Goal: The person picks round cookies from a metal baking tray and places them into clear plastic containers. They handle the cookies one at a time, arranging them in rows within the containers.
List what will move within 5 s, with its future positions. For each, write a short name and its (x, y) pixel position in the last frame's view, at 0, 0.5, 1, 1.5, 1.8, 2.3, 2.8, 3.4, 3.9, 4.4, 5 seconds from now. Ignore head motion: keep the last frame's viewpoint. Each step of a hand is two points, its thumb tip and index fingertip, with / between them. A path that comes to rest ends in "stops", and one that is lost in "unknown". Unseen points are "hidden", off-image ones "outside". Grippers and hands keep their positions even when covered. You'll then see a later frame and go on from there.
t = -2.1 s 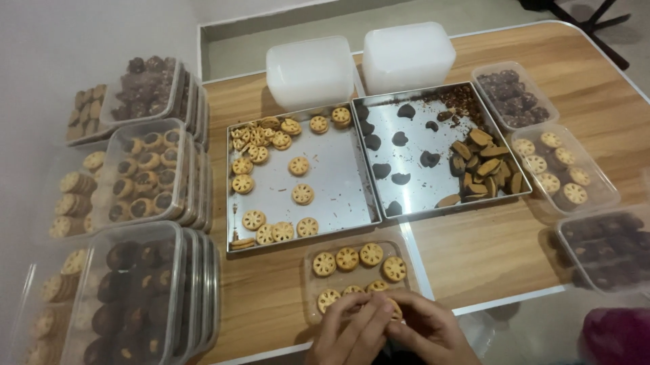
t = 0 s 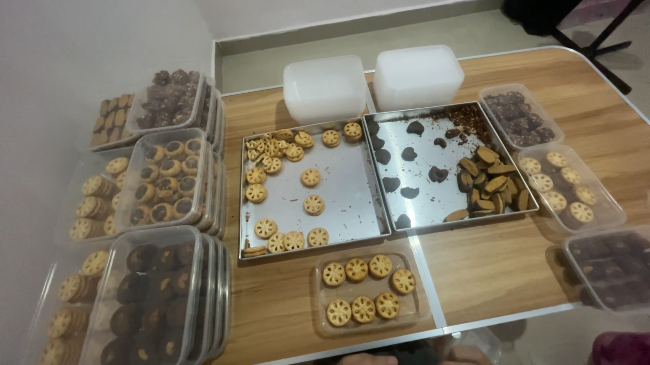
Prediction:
round flower-patterned sandwich cookie: hidden hidden (392, 341) (385, 330) (387, 332) (385, 332) (383, 336) (382, 335) (382, 335) (379, 338) (377, 337)

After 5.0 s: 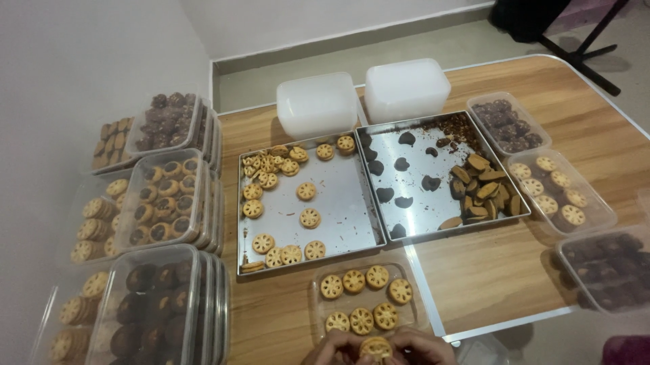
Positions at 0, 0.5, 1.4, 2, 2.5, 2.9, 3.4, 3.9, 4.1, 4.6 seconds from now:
round flower-patterned sandwich cookie: (376, 350) (375, 350) (377, 350) (372, 341) (312, 284) (326, 232) (345, 243) (356, 250) stops
left hand: (370, 358)/(364, 346) (372, 357)/(351, 322) (374, 352)/(366, 338) (365, 346)/(365, 327) (308, 292)/(310, 279) (323, 236)/(316, 219) (340, 248)/(338, 240) (355, 258)/(354, 245) stops
right hand: (384, 357)/(380, 348) (382, 358)/(383, 352) (385, 352)/(382, 340) (385, 355)/(384, 330) (454, 265)/(450, 259) (447, 267)/(443, 260) (362, 254)/(358, 236) (363, 255)/(359, 248) stops

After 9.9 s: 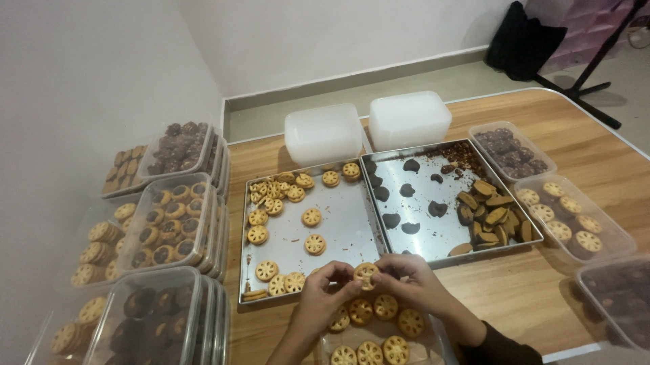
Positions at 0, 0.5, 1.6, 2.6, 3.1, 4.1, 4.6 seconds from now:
left hand: (361, 281)/(359, 281) (359, 278)/(359, 279) (359, 285)/(357, 280) (354, 288)/(359, 269) (351, 282)/(361, 269) (349, 273)/(364, 273) (349, 272)/(364, 276)
right hand: (374, 278)/(368, 279) (372, 278)/(368, 282) (366, 298)/(367, 265) (377, 288)/(372, 258) (371, 298)/(371, 263) (375, 298)/(373, 262) (369, 305)/(363, 271)

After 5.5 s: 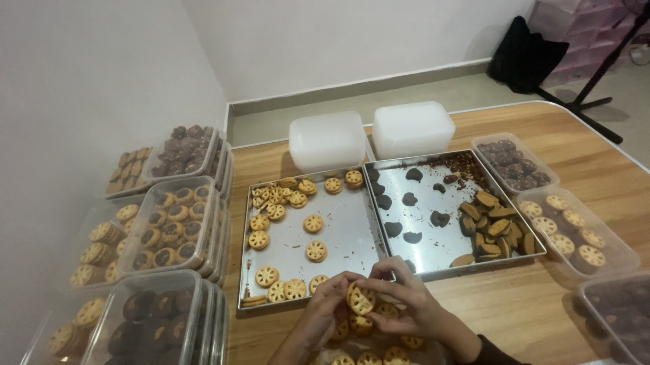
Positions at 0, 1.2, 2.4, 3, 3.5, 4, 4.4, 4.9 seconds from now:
round flower-patterned sandwich cookie: (361, 298) (360, 299) (359, 299) (361, 300) (360, 300) (361, 296) (366, 290) (362, 285)
left hand: (348, 277)/(364, 286) (346, 280)/(363, 291) (350, 280)/(364, 292) (348, 280)/(363, 294) (348, 281)/(364, 293) (345, 281)/(366, 291) (361, 297)/(371, 287) (358, 289)/(367, 282)
right hand: (369, 315)/(360, 281) (367, 312)/(359, 279) (365, 313)/(359, 278) (365, 313)/(358, 280) (363, 314)/(359, 281) (364, 312)/(364, 277) (366, 307)/(367, 274) (371, 295)/(363, 271)

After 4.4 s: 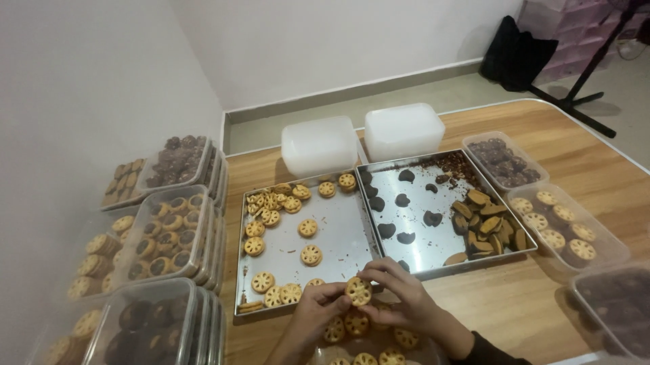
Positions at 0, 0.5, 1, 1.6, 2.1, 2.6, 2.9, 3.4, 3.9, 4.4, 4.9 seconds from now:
left hand: (353, 297)/(364, 288) (351, 290)/(360, 283) (353, 289)/(356, 288) (354, 291)/(356, 285) (354, 292)/(355, 283) (355, 293)/(358, 283) (357, 292)/(359, 285) (358, 290)/(357, 286) (353, 293)/(355, 279) stops
right hand: (359, 308)/(359, 275) (364, 296)/(355, 272) (366, 288)/(360, 276) (367, 288)/(360, 277) (367, 287)/(360, 280) (367, 288)/(360, 282) (369, 286)/(362, 282) (369, 288)/(364, 282) (369, 297)/(364, 280) (359, 297)/(361, 284) (369, 284)/(361, 270)

